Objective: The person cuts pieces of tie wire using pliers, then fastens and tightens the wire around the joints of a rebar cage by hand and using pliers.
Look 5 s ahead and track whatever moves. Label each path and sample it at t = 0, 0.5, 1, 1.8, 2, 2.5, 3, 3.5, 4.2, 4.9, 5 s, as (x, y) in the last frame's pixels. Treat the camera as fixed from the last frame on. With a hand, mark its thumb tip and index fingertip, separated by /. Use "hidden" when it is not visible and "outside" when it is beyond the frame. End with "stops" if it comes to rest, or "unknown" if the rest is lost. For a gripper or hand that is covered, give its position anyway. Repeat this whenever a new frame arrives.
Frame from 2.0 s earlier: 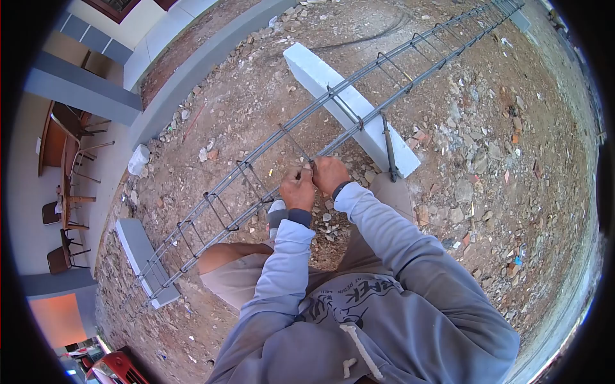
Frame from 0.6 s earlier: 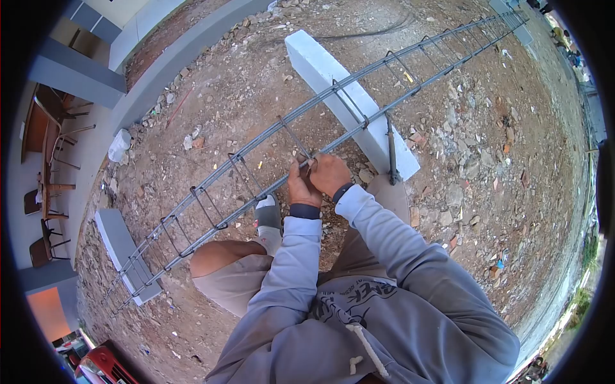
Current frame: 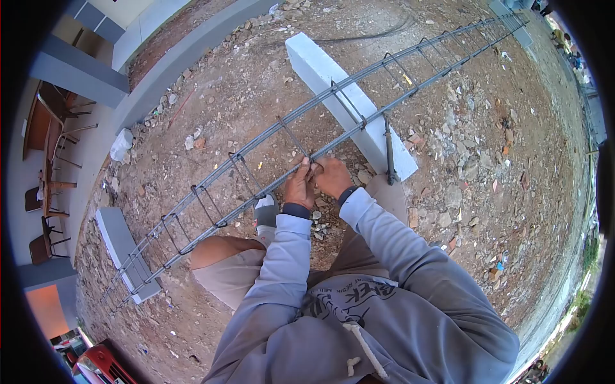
dark metal pliers: (389, 148) (389, 148) (389, 148) (438, 128) (481, 148) (374, 173) (344, 168) (340, 182) (343, 197) (353, 191) (353, 192)
thin tie wire: (312, 163) (312, 160) (325, 171) (315, 169) (315, 169) (376, 202) (369, 232) (380, 221) hidden hidden hidden
left hand: (304, 161)/(306, 159) (306, 161)/(304, 156) (308, 163)/(320, 164) (310, 165)/(317, 167) (309, 164)/(318, 167) (310, 168)/(317, 170) (312, 169)/(317, 171) (308, 169)/(321, 169) (333, 160)/(334, 160) (332, 162)/(339, 168) (331, 162)/(339, 171)
right hand: (316, 167)/(317, 165) (316, 164)/(320, 157) (338, 167)/(340, 170) (428, 144)/(434, 147) (468, 164)/(467, 153) (372, 187)/(374, 179) (358, 186)/(343, 160) (343, 196)/(350, 197) (347, 219)/(361, 198) (360, 212)/(376, 188) (364, 214)/(376, 195)

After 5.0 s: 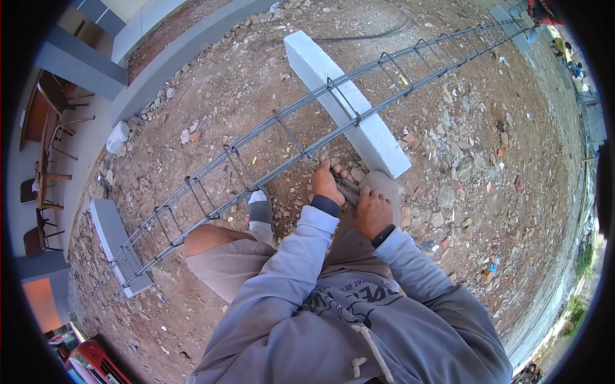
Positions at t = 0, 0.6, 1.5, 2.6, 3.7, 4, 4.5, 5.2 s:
dark metal pliers: (346, 186) (337, 191) (337, 197) (331, 195) (350, 172) (382, 134) (389, 142) (386, 148)
left hand: (324, 156)/(332, 165) (321, 160)/(330, 171) (322, 161)/(333, 165) (325, 164)/(327, 171) (336, 160)/(341, 159) (363, 171)/(366, 174) (326, 148)/(330, 147) (343, 153)/(345, 152)
right hand: (356, 209)/(368, 191) (337, 213)/(346, 207) (337, 209)/(336, 223) (328, 214)/(336, 209) (362, 184)/(359, 180) (389, 150)/(379, 138) (394, 164)/(407, 145) (385, 164)/(402, 148)

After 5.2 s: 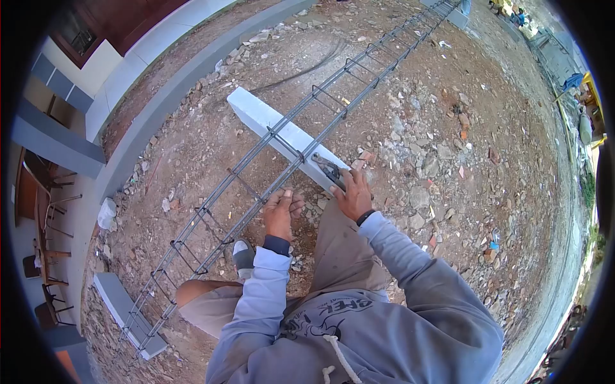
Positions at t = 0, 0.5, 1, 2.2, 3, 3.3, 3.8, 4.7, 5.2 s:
dark metal pliers: (333, 174) (347, 180) stops
thin tie wire: hidden (310, 168) (306, 159) (304, 159) (387, 196) (390, 192) (364, 207) (298, 160) (301, 159)
left hand: (289, 191)/(292, 190) (295, 166)/(291, 162) (300, 143)/(294, 144) (296, 158)/(298, 154) (301, 160)/(300, 163) (298, 168)/(292, 165) (298, 166)/(292, 165) (295, 153)/(296, 156) (295, 160)/(294, 156)
right hand: (334, 189)/(345, 170) (330, 181)/(326, 172) (311, 167)/(306, 160) (306, 154)/(305, 162) (302, 157)/(313, 156) (299, 161)/(307, 158) stops

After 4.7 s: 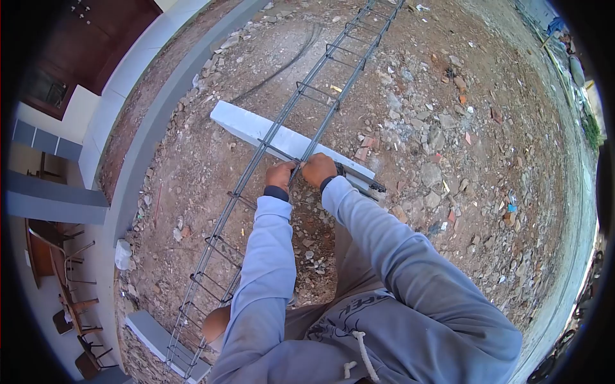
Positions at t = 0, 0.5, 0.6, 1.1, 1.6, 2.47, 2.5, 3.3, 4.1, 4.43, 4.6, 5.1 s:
dark metal pliers: (356, 180) (356, 180) (356, 180) (356, 180) (350, 178) (341, 173) (341, 173) (324, 162) (326, 166) (330, 176) (329, 179) (322, 135)
thin tie wire: (299, 167) (301, 166) (301, 166) (299, 176) (345, 130) (323, 200) (323, 201) (363, 216) (353, 217) (340, 204) (350, 214) (342, 132)
left hand: (294, 160)/(296, 163) (295, 169)/(293, 165) (296, 171)/(292, 165) (299, 183)/(299, 169) (292, 173)/(296, 166) (300, 181)/(289, 171) (303, 182)/(291, 172) (315, 181)/(307, 170) (308, 180)/(309, 172) (301, 174)/(312, 182) (311, 175)/(321, 186) (299, 138)/(313, 137)
right hand: (302, 163)/(311, 167) (301, 164)/(309, 166) (302, 164)/(309, 166) (302, 187)/(306, 182) (286, 170)/(291, 154) (357, 194)/(359, 170) (357, 195)/(358, 170) (347, 174)/(324, 157) (344, 174)/(347, 162) (331, 190)/(345, 188) (329, 193)/(339, 191) (318, 132)/(332, 135)

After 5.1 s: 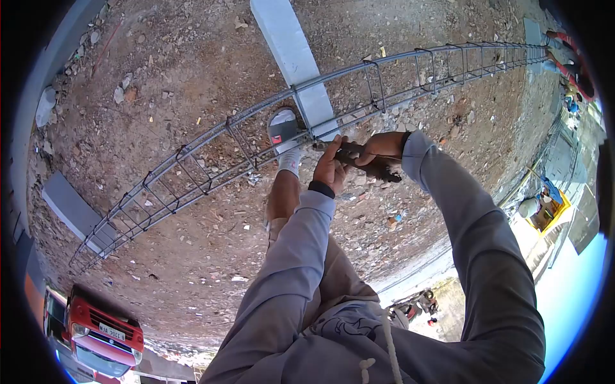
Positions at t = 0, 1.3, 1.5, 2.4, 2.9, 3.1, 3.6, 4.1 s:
dark metal pliers: (356, 156) (356, 158) (356, 154) (349, 171) (346, 171) (349, 174) (350, 176) (344, 181)
thin tie wire: (370, 178) (408, 158) (415, 165) hidden hidden hidden hidden (367, 231)
left hand: (337, 139)/(345, 140) (330, 138)/(339, 140) (333, 135)/(343, 141) (340, 150)/(345, 152) (339, 147)/(342, 160) (334, 149)/(338, 155) (330, 152)/(335, 158) (332, 148)/(338, 155)
right hand: (358, 163)/(363, 167) (378, 173)/(382, 163) (376, 172)/(381, 145) (356, 192)/(362, 195) (356, 195)/(363, 193) (354, 195)/(355, 208) (353, 199)/(364, 188) (336, 201)/(338, 213)

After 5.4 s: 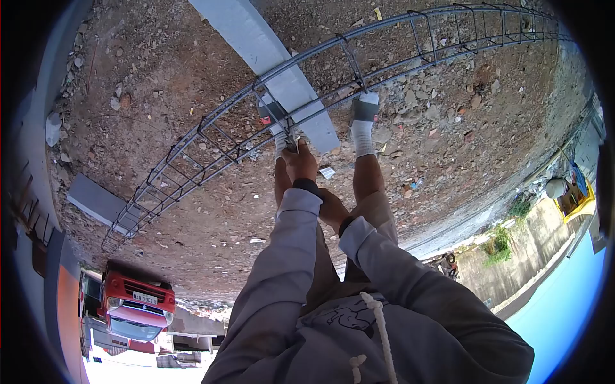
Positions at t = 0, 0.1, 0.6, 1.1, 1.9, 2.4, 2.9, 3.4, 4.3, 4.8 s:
dark metal pliers: (302, 163) (302, 166) (308, 173) (339, 163) (331, 150) (307, 120) (312, 122) stops
thin tie wire: hidden hidden (314, 206) (320, 194) (330, 190) (327, 184) (352, 143) (365, 97) stops
left hand: (301, 138)/(292, 151) (300, 140)/(293, 150) (291, 148)/(292, 150) (290, 146)/(294, 147) (306, 144)/(309, 144) (307, 143)/(309, 142) (349, 115)/(352, 117) (365, 88)/(356, 86) (366, 84)/(365, 87) (370, 87)/(359, 93)
right hand: (305, 199)/(311, 195) (308, 198)/(311, 203) (311, 194)/(309, 197) (337, 185)/(344, 167) (347, 173)/(350, 147) (317, 150)/(329, 125) (359, 144)/(352, 145) (369, 104)/(363, 96) (365, 93)/(359, 97) (365, 93)/(364, 95)

